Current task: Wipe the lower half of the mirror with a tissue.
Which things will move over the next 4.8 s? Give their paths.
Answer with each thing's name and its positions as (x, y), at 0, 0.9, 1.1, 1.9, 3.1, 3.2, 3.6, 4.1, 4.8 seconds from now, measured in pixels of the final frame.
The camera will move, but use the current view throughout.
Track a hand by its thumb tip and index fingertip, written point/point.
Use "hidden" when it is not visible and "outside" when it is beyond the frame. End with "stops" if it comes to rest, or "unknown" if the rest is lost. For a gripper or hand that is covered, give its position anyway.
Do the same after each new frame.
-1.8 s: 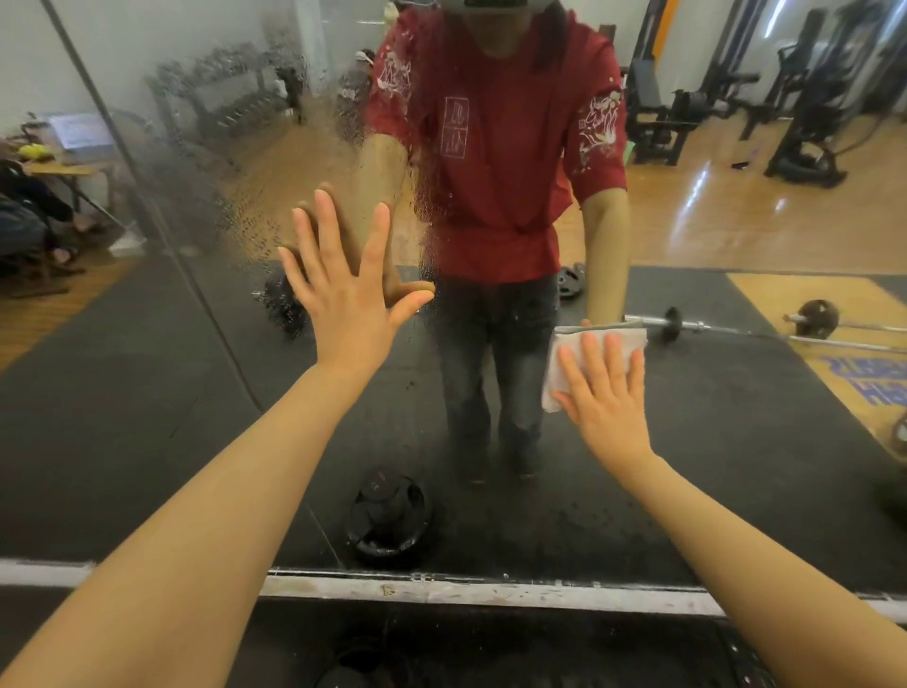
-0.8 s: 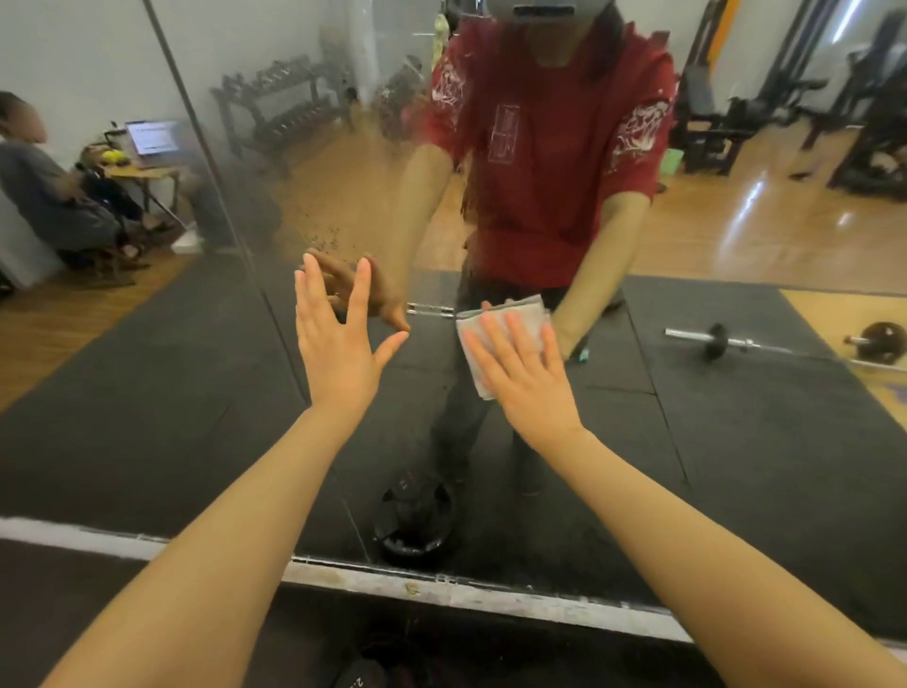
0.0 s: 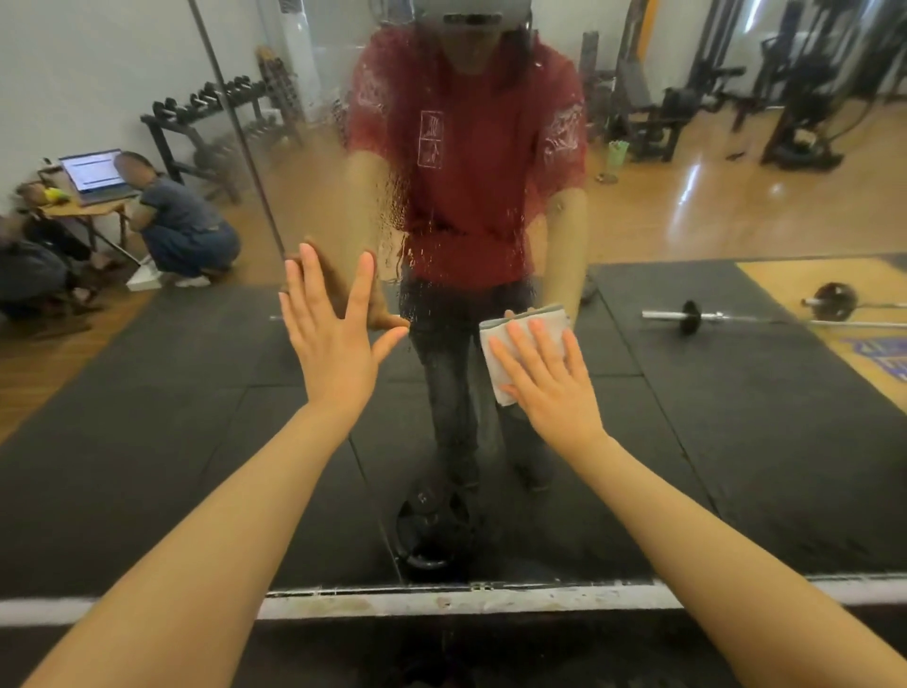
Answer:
folded white tissue: (527, 356) (585, 297) (546, 291) (647, 224) (645, 12) (644, 3) (711, 58) (544, 58) (522, 11)
left hand: (403, 319)/(360, 251) (407, 316)/(364, 254) (407, 318)/(362, 253) (376, 262)/(321, 185) (379, 209)/(306, 122) (378, 210)/(305, 125) (376, 211)/(302, 119) (378, 211)/(308, 127) (376, 209)/(307, 126)
right hand: (524, 372)/(506, 330) (536, 316)/(565, 253) (507, 319)/(520, 250) (593, 237)/(661, 157) (573, 67)/outside (565, 53)/outside (653, 63)/outside (496, 100)/outside (476, 36)/outside

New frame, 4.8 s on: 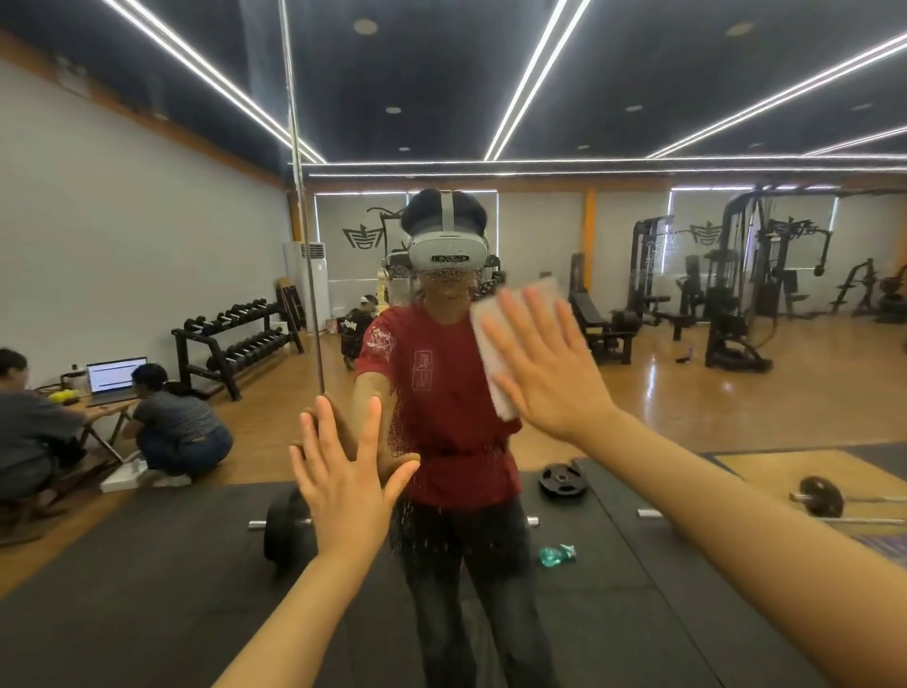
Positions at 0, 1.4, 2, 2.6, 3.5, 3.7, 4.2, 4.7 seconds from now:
folded white tissue: (520, 348) (491, 302) (441, 262) (394, 284) (393, 408) (408, 422) (412, 467) (451, 491)
left hand: (415, 458)/(370, 399) (316, 396)/(274, 340) (315, 393)/(275, 339) (307, 400)/(277, 343) (306, 399)/(278, 341) (306, 400)/(277, 342) (323, 532)/(297, 474) (321, 542)/(297, 477)
right hand: (492, 359)/(489, 302) (453, 314)/(469, 254) (406, 288)/(405, 224) (366, 311)/(355, 249) (364, 430)/(361, 375) (383, 445)/(379, 389) (390, 490)/(382, 438) (422, 511)/(419, 458)

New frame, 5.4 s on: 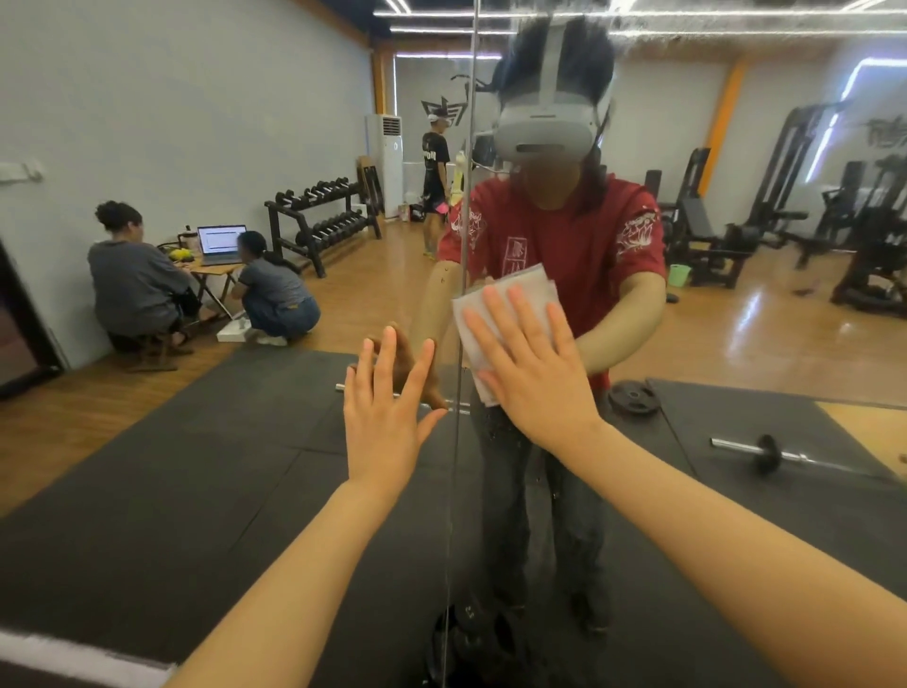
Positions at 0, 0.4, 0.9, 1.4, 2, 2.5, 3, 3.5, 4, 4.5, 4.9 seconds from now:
folded white tissue: (510, 333) (477, 182) (432, 172) (505, 295) (547, 344) (605, 423) (668, 438) (546, 416) (503, 431) (509, 383) (554, 412)
left hand: (439, 410)/(421, 341) (444, 405)/(371, 337) (446, 411)/(370, 334) (445, 406)/(375, 337) (444, 403)/(375, 338) (446, 404)/(372, 338) stops
right hand: (487, 358)/(476, 304) (450, 217)/(435, 141) (402, 207)/(389, 127) (483, 321)/(471, 261) (506, 364)/(511, 308) (567, 436)/(579, 390) (622, 444)/(651, 396) (520, 436)/(513, 393) (498, 446)/(470, 410) (487, 403)/(475, 359) (529, 426)/(531, 382)

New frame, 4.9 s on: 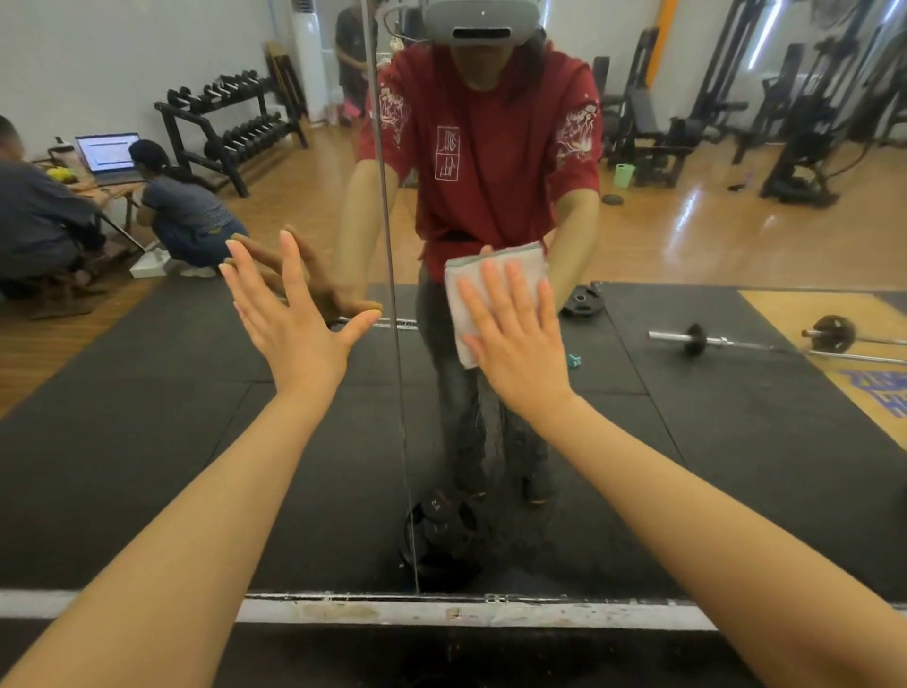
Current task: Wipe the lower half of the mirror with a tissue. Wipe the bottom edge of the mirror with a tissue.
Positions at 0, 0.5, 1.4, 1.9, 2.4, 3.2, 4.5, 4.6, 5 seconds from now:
folded white tissue: (497, 304) (559, 321) (603, 347) (534, 371) (473, 368) (478, 376) (464, 376) (461, 371) (461, 439)
left hand: (378, 308)/(280, 236) (379, 303)/(281, 235) (377, 307)/(278, 232) (380, 306)/(279, 236) (362, 358)/(321, 298) (499, 416)/(455, 375) (478, 384)/(481, 353) (480, 379)/(477, 339) (470, 452)/(484, 428)
right hand: (473, 321)/(471, 272) (527, 338)/(530, 288) (569, 364)/(576, 318) (536, 388)/(505, 354) (488, 389)/(456, 348) (559, 431)/(554, 375) (540, 402)/(554, 358) (539, 401)/(555, 355) (556, 463)/(570, 437)

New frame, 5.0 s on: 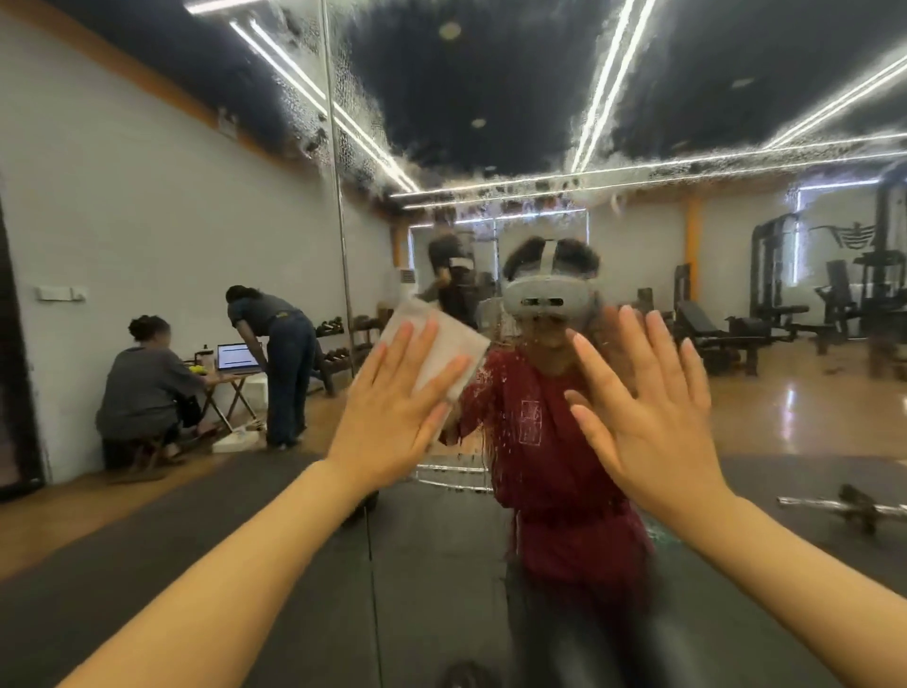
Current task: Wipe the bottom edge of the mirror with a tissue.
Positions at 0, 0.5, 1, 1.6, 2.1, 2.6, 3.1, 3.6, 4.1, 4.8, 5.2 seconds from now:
folded white tissue: (429, 363) (416, 290) (437, 290) (430, 280) (464, 208) (447, 234) (412, 427) (406, 369) (395, 218) (480, 250) (497, 221)
left hand: (446, 396)/(460, 344) (444, 320)/(447, 258) (463, 305)/(466, 255) (438, 282)/(452, 227) (505, 235)/(509, 172) (487, 250)/(482, 190) (451, 441)/(442, 385) (439, 369)/(414, 314) (429, 209)/(396, 158) (521, 272)/(526, 208) (537, 239)/(547, 181)
right hand: (578, 394)/(587, 331) (619, 376)/(629, 319) (618, 377)/(629, 322) (618, 380)/(629, 322) (617, 378)/(625, 321) (618, 378)/(629, 321) (619, 378)/(628, 322) (618, 378)/(627, 322) (618, 379)/(627, 323) (616, 378)/(624, 321) (739, 316)/(760, 254)

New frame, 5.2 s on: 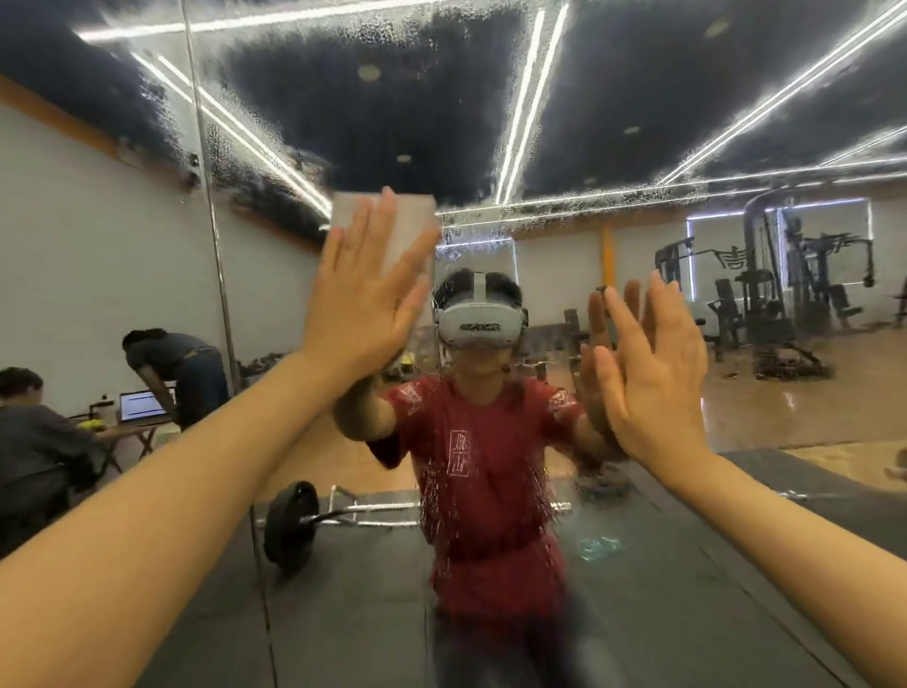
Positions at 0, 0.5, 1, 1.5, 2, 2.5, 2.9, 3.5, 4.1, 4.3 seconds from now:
folded white tissue: (381, 262) (465, 233) (436, 208) (462, 210) (431, 228) (436, 286) (442, 469) (465, 474) (492, 484) (456, 436)
left hand: (421, 279)/(427, 224) (504, 254)/(511, 197) (477, 232)/(485, 175) (500, 242)/(510, 183) (469, 244)/(473, 186) (469, 308)/(474, 250) (475, 490)/(487, 434) (501, 496)/(511, 438) (524, 509)/(539, 453) (489, 457)/(498, 398)
right hand: (604, 343)/(615, 287) (599, 342)/(618, 286) (600, 342)/(618, 285) (600, 341)/(619, 286) (600, 341)/(617, 284) (601, 338)/(618, 283) (593, 401)/(606, 345) (605, 419)/(623, 362) stops

